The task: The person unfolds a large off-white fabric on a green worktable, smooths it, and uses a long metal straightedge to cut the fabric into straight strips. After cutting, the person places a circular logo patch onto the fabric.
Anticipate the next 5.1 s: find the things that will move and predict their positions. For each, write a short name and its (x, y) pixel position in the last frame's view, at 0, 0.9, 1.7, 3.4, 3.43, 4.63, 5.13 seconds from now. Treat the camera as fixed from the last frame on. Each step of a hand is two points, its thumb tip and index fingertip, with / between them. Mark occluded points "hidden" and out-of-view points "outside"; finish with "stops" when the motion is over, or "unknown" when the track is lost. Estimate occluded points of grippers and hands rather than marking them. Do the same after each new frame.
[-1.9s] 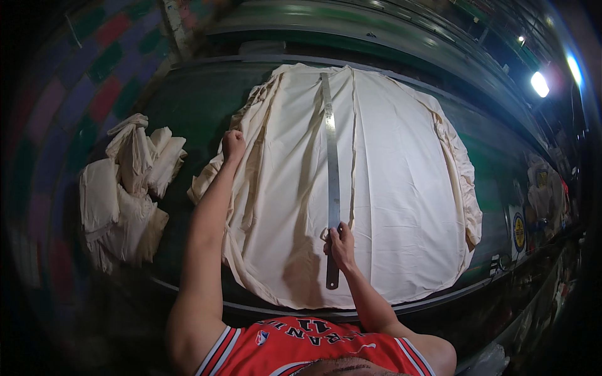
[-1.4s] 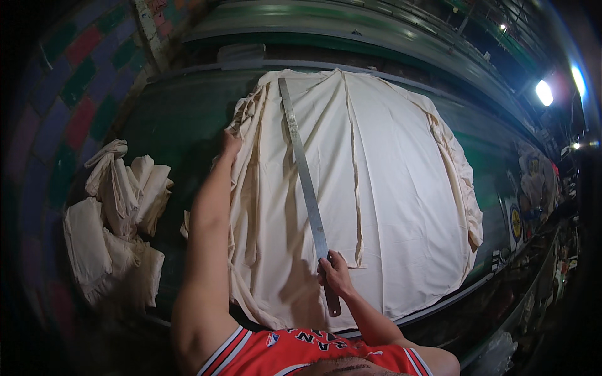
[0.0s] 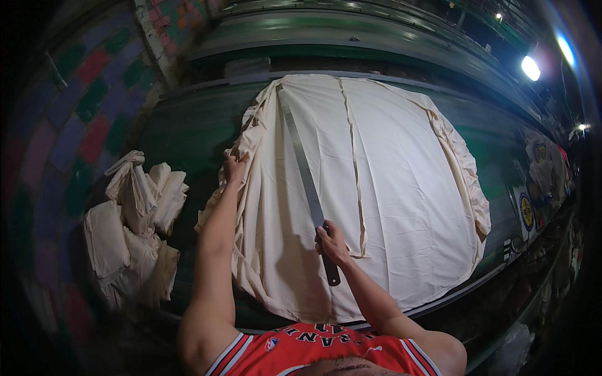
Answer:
large off-white fabric sheet: (350, 193) (348, 196) (355, 206) (356, 204) (356, 205) (370, 211) (375, 216)
long metal straightedge: (308, 181) (306, 172) (332, 194) (317, 177) (317, 177) (346, 211) (375, 229)
left hand: (240, 163)/(238, 161) (272, 209)/(270, 200) (272, 273)/(267, 264) (262, 293)/(261, 286) (261, 292)/(261, 286) (317, 315)/(319, 311) (333, 320)/(334, 309)
right hand: (319, 227)/(317, 228) (313, 208)/(313, 213) (342, 234)/(342, 240) (322, 210)/(322, 213) (321, 210)/(321, 214) (353, 255)/(352, 253) (372, 276)/(373, 270)

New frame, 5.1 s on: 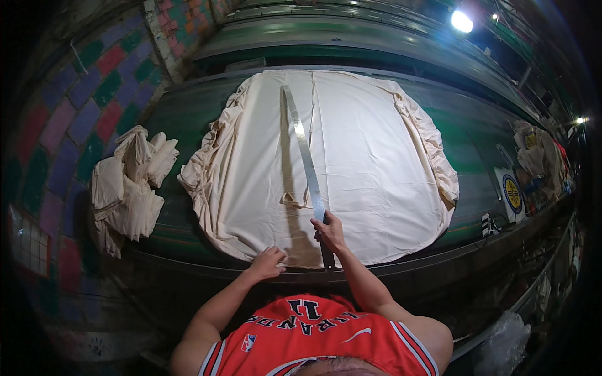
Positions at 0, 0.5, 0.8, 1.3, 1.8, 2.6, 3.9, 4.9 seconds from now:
long metal straightedge: (309, 171) (364, 181) (369, 177) (376, 166) (376, 166) (376, 166) (375, 163) (336, 155)
left hand: (283, 269)/(284, 258) (309, 262)/(311, 256) (310, 260)/(310, 258) (290, 259)/(295, 254) (260, 260)/(262, 257) (260, 259)/(261, 257) (302, 202)/(300, 199) (228, 152)/(227, 153)
right hand: (313, 219)/(316, 216) (357, 221)/(358, 223) (364, 217)/(365, 217) (371, 222)/(375, 215) (358, 265)/(351, 259) (356, 265)/(354, 264) (382, 232)/(391, 225) (346, 209)/(347, 211)

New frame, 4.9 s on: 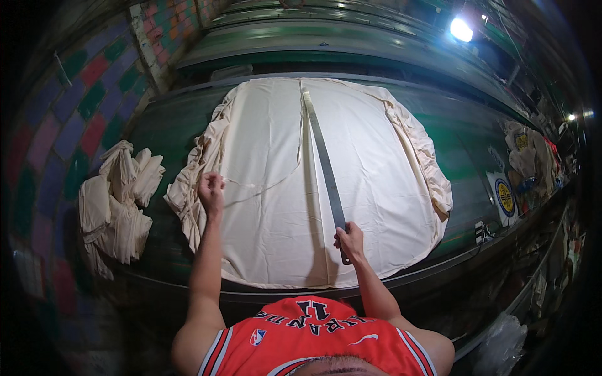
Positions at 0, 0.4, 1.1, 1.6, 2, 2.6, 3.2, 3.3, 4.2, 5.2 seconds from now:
large off-white fabric sheet: (309, 181) (309, 181) (309, 181) (309, 181) (309, 181) (309, 181) (309, 181) (309, 181) (309, 181) (410, 188)
long metal straightedge: (327, 172) (298, 148) (313, 183) (355, 186) (434, 210) (467, 223) (463, 192) (463, 181) (464, 162) (466, 168)
left hand: (214, 173)/(213, 174) (181, 194)/(180, 192) (269, 214)/(272, 213) (309, 223)/(312, 222) (391, 246)/(391, 245) (428, 257)/(427, 254) (446, 251)/(445, 249) (448, 250)/(447, 248) (456, 239)/(454, 238) (434, 254)/(433, 248)
right hand: (338, 228)/(339, 228) (311, 191)/(313, 195) (334, 246)/(336, 245) (365, 258)/(365, 255) (425, 271)/(424, 269) (451, 272)/(450, 271) (456, 237)/(461, 229) (461, 224)/(465, 215) (473, 207)/(474, 199) (454, 240)/(449, 239)

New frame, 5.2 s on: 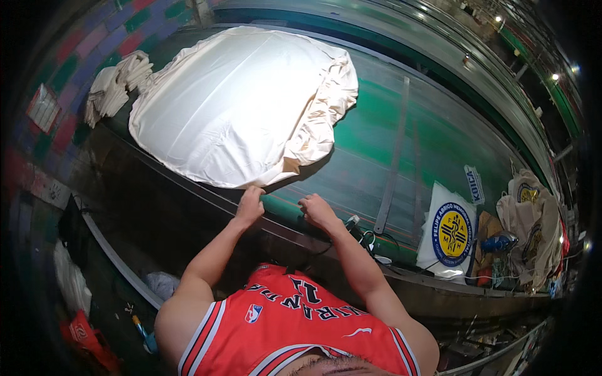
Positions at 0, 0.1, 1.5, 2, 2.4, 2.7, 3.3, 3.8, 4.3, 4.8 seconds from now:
large off-white fabric sheet: (246, 106) (245, 106) (223, 98) (222, 97) (215, 96) (210, 96) (203, 95) (198, 95) (191, 93) (184, 93)
left hand: (265, 203)/(266, 195) (256, 200)/(258, 192) (213, 182)/(212, 180) (191, 171)/(192, 166) (191, 168)/(191, 166) (190, 164)/(192, 159) (173, 174)/(178, 171) (176, 168)/(181, 167) (157, 190)/(162, 191) (166, 191)/(179, 186)
right hand: (308, 211)/(303, 206) (302, 212)/(297, 207) (245, 166)/(250, 169) (248, 157)/(253, 160) (254, 154)/(260, 146) (225, 158)/(228, 149) (189, 174)/(185, 161) (166, 192)/(165, 186) (183, 183)/(177, 172) (154, 187)/(154, 180)

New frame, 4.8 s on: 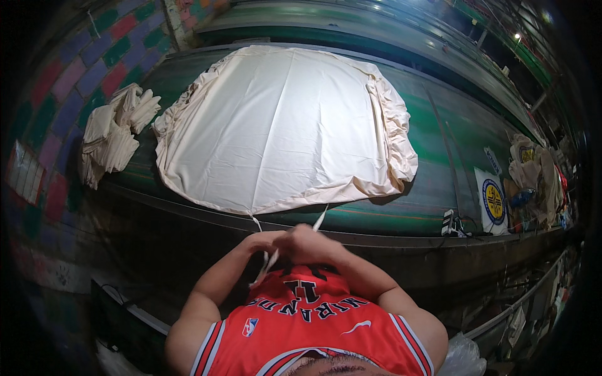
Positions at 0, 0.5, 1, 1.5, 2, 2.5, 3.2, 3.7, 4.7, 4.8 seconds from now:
left hand: (291, 255)/(304, 243) (267, 217)/(270, 207) (283, 251)/(294, 249) (300, 247)/(302, 235) (304, 211)/(306, 196) (301, 209)/(303, 208) (334, 211)/(327, 201) (340, 219)/(342, 214) (286, 170)/(280, 157) (277, 165)/(272, 151)
right hand: (286, 256)/(281, 248) (293, 272)/(285, 271) (308, 220)/(313, 221) (328, 200)/(330, 193) (351, 201)/(345, 187) (355, 201)/(349, 199) (366, 159)/(373, 154) (370, 158)/(371, 153) (309, 169)/(309, 162) (285, 170)/(284, 159)

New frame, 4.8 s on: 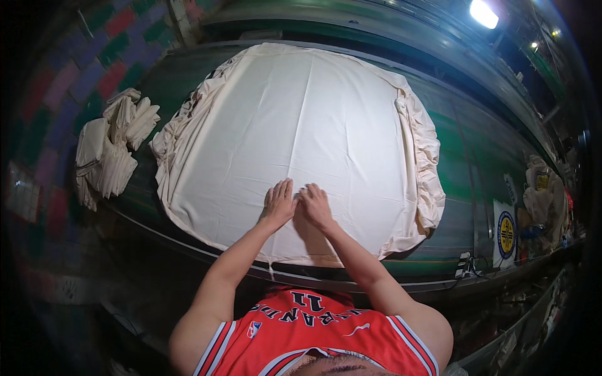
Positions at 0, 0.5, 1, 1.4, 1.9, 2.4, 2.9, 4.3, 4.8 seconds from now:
large off-white fabric sheet: (297, 154) (295, 149) (296, 149) (297, 146) (298, 148) (310, 145) stops
left hand: (295, 199)/(290, 182) (221, 171)/(207, 163) (266, 146)/(262, 134) (292, 139)/(292, 126) (252, 131)/(241, 123) (238, 178)/(230, 166) unknown
right hand: (305, 204)/(303, 191) (364, 186)/(380, 180) (321, 152)/(330, 141) (303, 139)/(303, 128) (346, 138)/(362, 136) (344, 213)/(359, 203) (375, 252)/(381, 246) (481, 284)/(480, 282) (494, 262)/(494, 259)

